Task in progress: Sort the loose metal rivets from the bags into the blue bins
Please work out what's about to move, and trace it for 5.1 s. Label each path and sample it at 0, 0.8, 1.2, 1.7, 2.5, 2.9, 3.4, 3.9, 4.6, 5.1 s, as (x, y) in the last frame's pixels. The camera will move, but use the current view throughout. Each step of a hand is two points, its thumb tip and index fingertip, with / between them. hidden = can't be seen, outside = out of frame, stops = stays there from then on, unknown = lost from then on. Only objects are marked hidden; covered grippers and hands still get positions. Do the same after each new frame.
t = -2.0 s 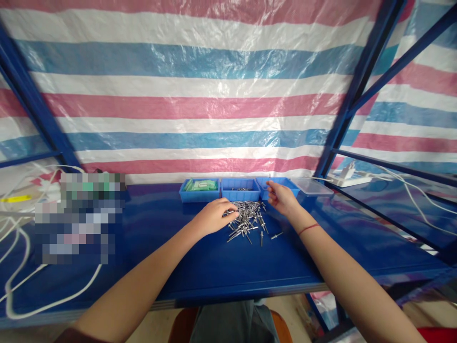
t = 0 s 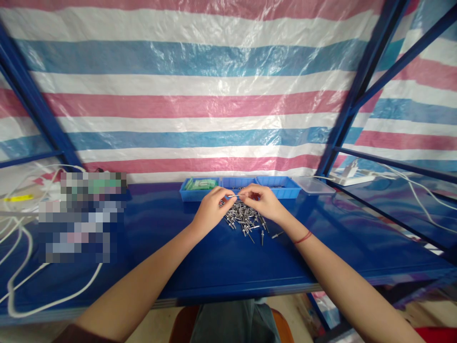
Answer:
silver metal rivet: (233, 196) (268, 179) hidden hidden hidden hidden hidden hidden hidden hidden
silver metal rivet: hidden hidden hidden (235, 200) (237, 197) (236, 193) (270, 181) hidden hidden hidden
left hand: (235, 198)/(236, 199) (233, 226)/(237, 224) (238, 215)/(240, 218) (234, 198)/(236, 199) (237, 203)/(237, 201) (236, 201)/(235, 193) (237, 222)/(238, 220) (235, 203)/(237, 205) (238, 199)/(241, 204) (234, 195)/(231, 195)
right hand: (241, 197)/(238, 198) (268, 175)/(261, 179) (246, 192)/(244, 195) (235, 205)/(235, 206) (238, 198)/(236, 199) (239, 196)/(238, 201) (271, 178)/(266, 183) (244, 202)/(241, 200) (240, 194)/(240, 198) (240, 195)/(237, 196)

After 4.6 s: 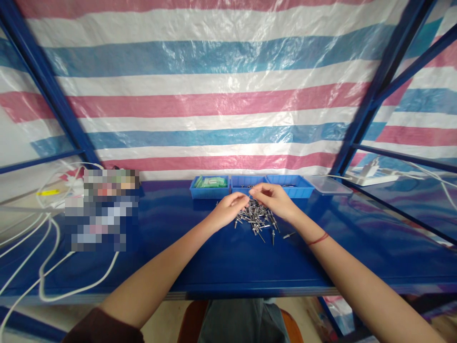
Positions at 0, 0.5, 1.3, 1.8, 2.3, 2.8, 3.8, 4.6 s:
silver metal rivet: (249, 195) (243, 191) (282, 178) hidden hidden hidden hidden hidden
silver metal rivet: hidden hidden hidden hidden (248, 198) (249, 199) (283, 178) hidden
left hand: (248, 197)/(250, 202) (244, 193)/(241, 193) (246, 216)/(246, 218) (248, 209)/(249, 210) (247, 198)/(246, 199) (249, 203)/(248, 206) (240, 211)/(244, 211) (247, 212)/(255, 207)
right hand: (250, 192)/(250, 196) (250, 193)/(247, 194) (281, 176)/(276, 180) (255, 199)/(251, 199) (245, 203)/(248, 208) (248, 196)/(248, 197) (282, 179)/(283, 180) (255, 196)/(253, 199)

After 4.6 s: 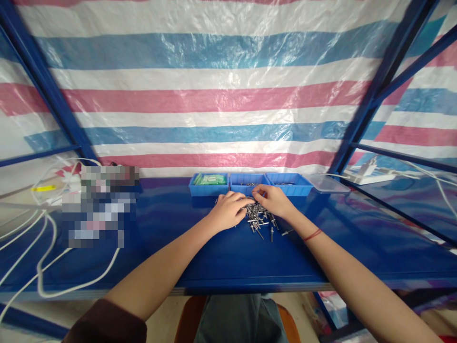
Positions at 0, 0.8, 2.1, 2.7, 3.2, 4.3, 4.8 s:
silver metal rivet: hidden (246, 195) (278, 175) hidden hidden hidden hidden
silver metal rivet: (286, 232) (286, 232) (286, 232) (252, 188) (249, 193) (282, 177) hidden
left hand: (246, 210)/(254, 204) (245, 199)/(247, 198) (288, 241)/(286, 227) (250, 188)/(253, 193) (252, 195)/(255, 196) (252, 226)/(255, 224) (257, 227)/(255, 223)
right hand: (254, 194)/(252, 197) (248, 198)/(244, 197) (276, 171)/(273, 180) (257, 183)/(252, 186) (249, 189)/(249, 191) (280, 175)/(276, 179) (262, 181)/(262, 188)

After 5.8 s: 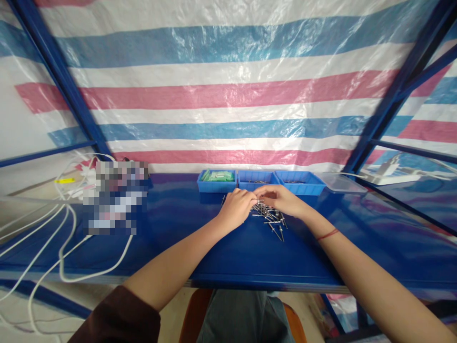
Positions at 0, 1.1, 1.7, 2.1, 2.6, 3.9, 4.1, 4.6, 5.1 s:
silver metal rivet: hidden (253, 187) (270, 177) hidden hidden hidden hidden hidden hidden
silver metal rivet: hidden hidden hidden hidden (256, 189) (291, 177) hidden hidden hidden
left hand: (256, 200)/(255, 202) (249, 186)/(250, 188) (251, 194)/(252, 192) (272, 231)/(272, 229) (255, 191)/(256, 195) (259, 211)/(259, 207) (258, 210)/(257, 212) (259, 209)/(255, 210) (258, 204)/(257, 206)
right hand: (260, 201)/(254, 199) (255, 190)/(253, 197) (271, 176)/(272, 182) (292, 170)/(294, 164) (258, 194)/(254, 194) (291, 175)/(291, 177) (282, 175)/(282, 177) (267, 182)/(268, 186) (262, 185)/(266, 192)

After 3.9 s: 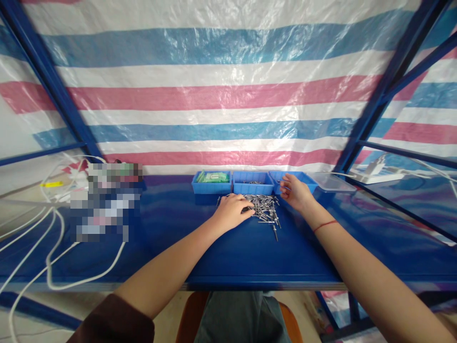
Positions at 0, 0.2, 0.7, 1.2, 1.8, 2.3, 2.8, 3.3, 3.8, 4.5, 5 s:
silver metal rivet: hidden hidden hidden hidden hidden (249, 190) (249, 187) (259, 183) hidden hidden hidden
left hand: (254, 211)/(254, 208) (253, 211)/(252, 213) (254, 210)/(250, 210) (253, 204)/(252, 207) (250, 200)/(249, 203) (246, 190)/(246, 193) (246, 186)/(247, 187) (252, 195)/(253, 191) (261, 220)/(262, 219) (248, 198)/(251, 200) (251, 198)/(251, 193)
right hand: (284, 176)/(284, 178) (276, 176)/(276, 178) (261, 183)/(263, 187) (257, 186)/(260, 193) (256, 192)/(255, 195) (251, 193)/(249, 194) (251, 190)/(250, 197) (261, 180)/(262, 182) (289, 172)/(288, 167) (255, 200)/(251, 201) (253, 193)/(254, 193)

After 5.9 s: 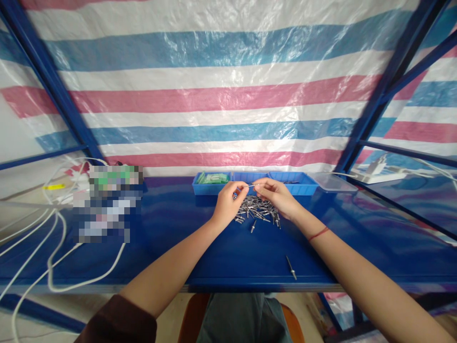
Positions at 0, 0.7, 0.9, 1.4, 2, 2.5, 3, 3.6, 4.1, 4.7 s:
silver metal rivet: (251, 186) (263, 178) hidden hidden hidden hidden hidden hidden hidden hidden
silver metal rivet: (291, 269) (291, 269) (291, 269) (264, 201) (256, 193) (250, 188) (283, 172) hidden hidden hidden
silver metal rivet: (253, 226) (253, 226) (253, 226) (253, 226) (253, 226) (253, 226) (253, 226) (252, 193) (254, 194) (262, 174)
left hand: (246, 189)/(248, 189) (250, 192)/(250, 186) (277, 238)/(270, 234) (264, 204)/(263, 211) (258, 195)/(256, 196) (250, 192)/(245, 188) (261, 215)/(255, 218) (250, 193)/(251, 199) (257, 197)/(257, 198) (253, 198)/(251, 190)
right hand: (255, 188)/(253, 186) (263, 178)/(264, 179) (285, 171)/(286, 167) (263, 189)/(259, 188) (254, 192)/(253, 192) (254, 189)/(251, 189) (280, 172)/(279, 178) (253, 194)/(250, 195) (253, 192)/(253, 191) (262, 180)/(264, 185)

